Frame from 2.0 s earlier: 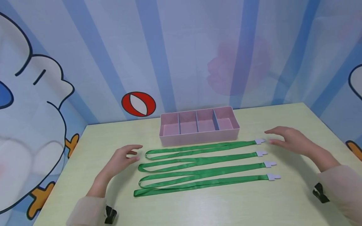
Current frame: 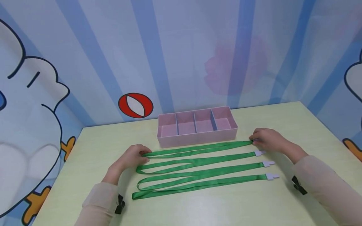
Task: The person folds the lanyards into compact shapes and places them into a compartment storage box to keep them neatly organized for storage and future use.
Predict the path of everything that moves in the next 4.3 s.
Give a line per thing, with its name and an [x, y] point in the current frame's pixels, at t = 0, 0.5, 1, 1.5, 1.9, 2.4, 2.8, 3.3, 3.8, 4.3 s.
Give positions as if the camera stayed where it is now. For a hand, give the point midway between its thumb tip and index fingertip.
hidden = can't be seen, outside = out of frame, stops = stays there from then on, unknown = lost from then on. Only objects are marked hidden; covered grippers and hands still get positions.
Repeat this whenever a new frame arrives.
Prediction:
green lanyard with white clip: [199, 149] [200, 149] [201, 150] [201, 150] [201, 149] [202, 146] [202, 144] [203, 140] [205, 137] [206, 134]
left hand: [153, 153] [152, 154] [150, 155] [149, 156] [148, 155] [146, 153] [145, 151] [144, 148] [144, 143] [143, 140]
right hand: [245, 139] [246, 141] [248, 143] [249, 141] [250, 139] [252, 135] [254, 133] [258, 128] [261, 123] [264, 121]

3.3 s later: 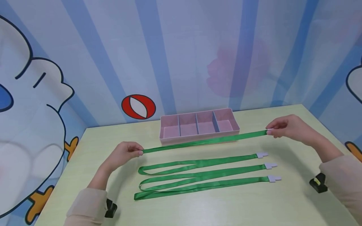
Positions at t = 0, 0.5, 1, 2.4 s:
left hand: [147, 149] [146, 144] [146, 140] [159, 137]
right hand: [260, 130] [263, 125] [266, 123] [256, 117]

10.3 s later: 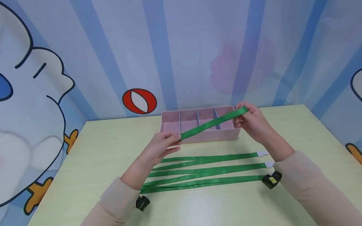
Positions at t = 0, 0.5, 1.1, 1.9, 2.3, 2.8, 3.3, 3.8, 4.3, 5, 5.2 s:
green lanyard with white clip: [213, 123] [211, 129] [209, 128] [210, 131] [211, 133] [212, 136] [212, 140] [212, 142] [211, 143] [210, 141] [209, 140]
left hand: [181, 135] [176, 135] [176, 134] [181, 134] [183, 134] [186, 135] [191, 136] [198, 137] [205, 137] stops
right hand: [232, 110] [238, 126] [237, 118] [235, 124] [235, 124] [231, 125] [225, 127] [218, 131] [212, 134] [208, 134] [208, 134]

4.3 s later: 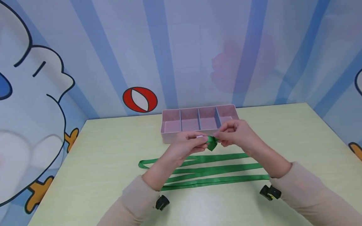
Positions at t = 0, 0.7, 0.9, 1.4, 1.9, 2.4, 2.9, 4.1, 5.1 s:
green lanyard with white clip: [212, 143] [211, 140] [210, 139] [211, 140] [213, 141] [214, 137] stops
right hand: [213, 133] [209, 133] [209, 133] [207, 136] [212, 135] [215, 135] [220, 123] [224, 137] [222, 129]

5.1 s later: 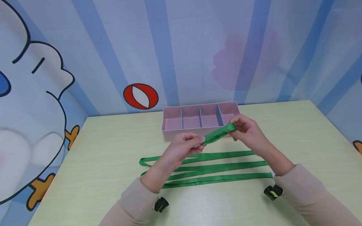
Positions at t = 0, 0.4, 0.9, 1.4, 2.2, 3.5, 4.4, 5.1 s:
green lanyard with white clip: [218, 134] [218, 131] [217, 134] [217, 139] [215, 138] [215, 142] stops
right hand: [224, 127] [224, 123] [224, 131] [228, 141] [224, 134] [226, 138] [225, 139] [222, 138]

